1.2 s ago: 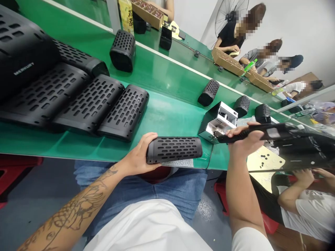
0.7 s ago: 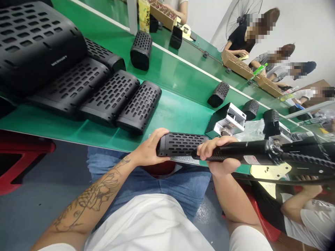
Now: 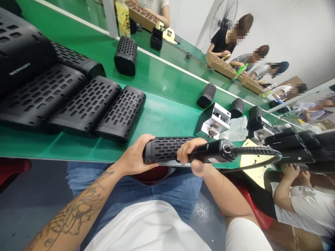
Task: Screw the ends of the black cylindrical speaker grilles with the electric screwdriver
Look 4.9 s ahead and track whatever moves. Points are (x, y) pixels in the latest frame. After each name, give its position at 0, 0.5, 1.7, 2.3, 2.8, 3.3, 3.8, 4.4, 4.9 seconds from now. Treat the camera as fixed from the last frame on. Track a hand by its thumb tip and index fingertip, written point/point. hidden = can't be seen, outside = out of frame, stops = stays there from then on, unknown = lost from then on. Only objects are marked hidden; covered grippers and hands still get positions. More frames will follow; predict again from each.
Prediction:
black electric screwdriver: (208, 152) (240, 125) (189, 159) (231, 147) (239, 125) (256, 149) (232, 142) (229, 145) (227, 142)
black slotted speaker housing: (169, 150) (174, 147) (172, 148) (166, 149) (175, 145) (171, 142) stops
left hand: (157, 162)/(156, 138) (160, 160)/(157, 137) (164, 161)/(161, 138) (164, 168)/(146, 151) (171, 156)/(186, 141) (172, 155)/(179, 132) stops
right hand: (191, 172)/(187, 155) (235, 117)/(233, 121) (161, 182)/(163, 159) (222, 148)/(208, 134) (234, 118)/(232, 122) (251, 152)/(237, 142) (217, 144)/(215, 141) (212, 149)/(211, 143) (209, 147)/(208, 140)

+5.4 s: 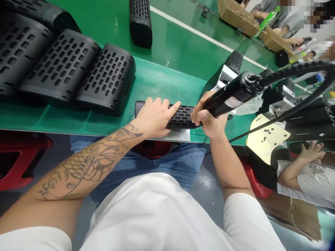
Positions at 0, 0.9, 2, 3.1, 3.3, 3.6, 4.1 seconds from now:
black electric screwdriver: (226, 99) (255, 96) (208, 98) (259, 80) (257, 87) (278, 104) (169, 111)
black slotted speaker housing: (166, 116) (168, 117) (166, 119) (171, 121) (172, 122) (173, 121) (168, 122)
left hand: (170, 129)/(179, 103) (155, 130)/(143, 98) (158, 134)/(148, 102) (157, 137)/(148, 103) (157, 137)/(152, 106) (159, 138)/(154, 106) (162, 138)/(157, 106)
right hand: (198, 114)/(201, 105) (260, 87)/(248, 88) (202, 112)/(188, 103) (260, 66)/(251, 76) (255, 76)/(245, 87) (281, 99)/(257, 90) (138, 128)/(153, 111)

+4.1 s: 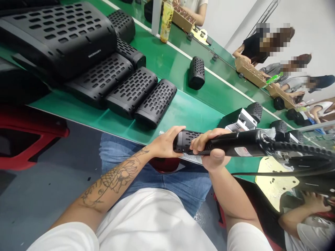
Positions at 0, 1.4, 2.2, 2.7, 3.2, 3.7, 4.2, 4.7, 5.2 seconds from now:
black electric screwdriver: (233, 144) (221, 146) (274, 141) (293, 139) (272, 129) (307, 169) (275, 160) (268, 160) (288, 137)
black slotted speaker housing: (193, 142) (191, 143) (232, 85) (234, 95) stops
black slotted speaker housing: (196, 73) (196, 73) (196, 73) (216, 73) (207, 100) (191, 144) (191, 145) (191, 144) (193, 143)
left hand: (182, 155)/(186, 127) (183, 154)/(187, 127) (223, 99)/(214, 83) (212, 90)/(202, 77) (195, 115)/(184, 97) (167, 152)/(178, 129) (171, 153)/(177, 130) (171, 154)/(176, 130) (174, 152)/(179, 130)
right hand: (217, 151)/(210, 138) (195, 156)/(198, 141) unknown

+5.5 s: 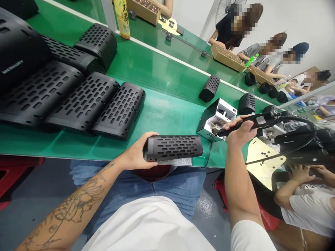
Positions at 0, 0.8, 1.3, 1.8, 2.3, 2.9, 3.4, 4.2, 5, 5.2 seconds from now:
black electric screwdriver: (249, 123) (220, 158) (213, 163) (252, 121) (271, 143) (182, 162) (176, 169) (257, 122) (265, 126) (245, 123)
black slotted speaker housing: (174, 148) (173, 148) (174, 149) (175, 147) (176, 147) (173, 147) (174, 147) (167, 149) (169, 144) (169, 144)
left hand: (156, 162)/(157, 135) (158, 164)/(159, 136) (157, 164)/(159, 137) (158, 162)/(159, 136) (159, 163)/(159, 134) (162, 165)/(162, 134) (163, 165)/(163, 133) (173, 190)/(187, 189) (173, 158)/(183, 135) (175, 158)/(183, 134)
right hand: (250, 121)/(243, 119) (210, 173)/(201, 152) (193, 178)/(192, 160) (254, 114)/(246, 116) (273, 145)/(251, 129) (160, 180)/(166, 154) (152, 190)/(162, 164) (258, 114)/(251, 115) (259, 122)/(250, 122) (245, 114)/(240, 117)

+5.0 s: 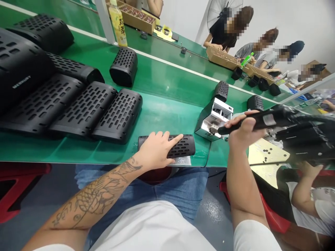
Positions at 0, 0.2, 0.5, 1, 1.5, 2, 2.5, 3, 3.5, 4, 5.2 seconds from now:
black electric screwdriver: (256, 121) (239, 120) (254, 131) (233, 145) (224, 147) (250, 121) (253, 128) (210, 153) (205, 155) (245, 118) (177, 160)
black slotted speaker housing: (167, 146) (168, 145) (168, 145) (168, 146) (168, 146) (172, 147) (172, 148) (170, 149) (170, 149) (174, 149) (168, 151)
left hand: (172, 159)/(180, 136) (173, 159)/(181, 135) (172, 159)/(181, 135) (172, 159)/(181, 135) (172, 158)/(182, 135) (177, 159)/(184, 135) (157, 161)/(154, 131) (159, 164)/(156, 135) (159, 164)/(157, 136) (160, 164)/(156, 136) (164, 165)/(160, 135)
right hand: (249, 117)/(243, 118) (238, 110)/(235, 115) (252, 128)/(241, 123) (223, 151)/(215, 142) (207, 157)/(205, 148) (242, 119)/(235, 118) (251, 123)/(242, 120) (194, 160)/(195, 147) (182, 167)/(187, 155) (233, 112)/(233, 115) (150, 178)/(159, 161)

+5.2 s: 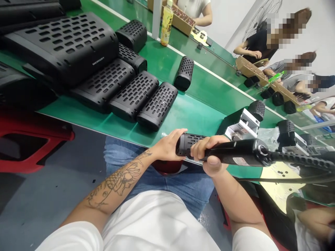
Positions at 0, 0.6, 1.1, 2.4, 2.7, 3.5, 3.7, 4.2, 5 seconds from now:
black electric screwdriver: (233, 152) (227, 154) (229, 150) (276, 135) (317, 169) (277, 159) (271, 163) (271, 166) (305, 159)
black slotted speaker housing: (196, 146) (194, 146) (193, 145) (225, 88) stops
black slotted speaker housing: (184, 73) (184, 73) (184, 73) (211, 87) (205, 138) (197, 145) (197, 144) (196, 144) (201, 143)
left hand: (185, 159)/(188, 130) (185, 159)/(189, 131) (181, 158)/(183, 132) (199, 103)/(187, 86) (182, 144)/(182, 125) (174, 151)/(180, 131) (174, 150)/(179, 130) (173, 151)/(179, 130) (178, 156)/(182, 128)
right hand: (209, 161)/(207, 150) (201, 164)/(202, 154) (219, 165)/(211, 143) (283, 135)/(265, 131) outside/(290, 153) (274, 168)/(253, 154) (263, 172)/(246, 158) (272, 172)/(250, 157) (315, 164)/(283, 144)

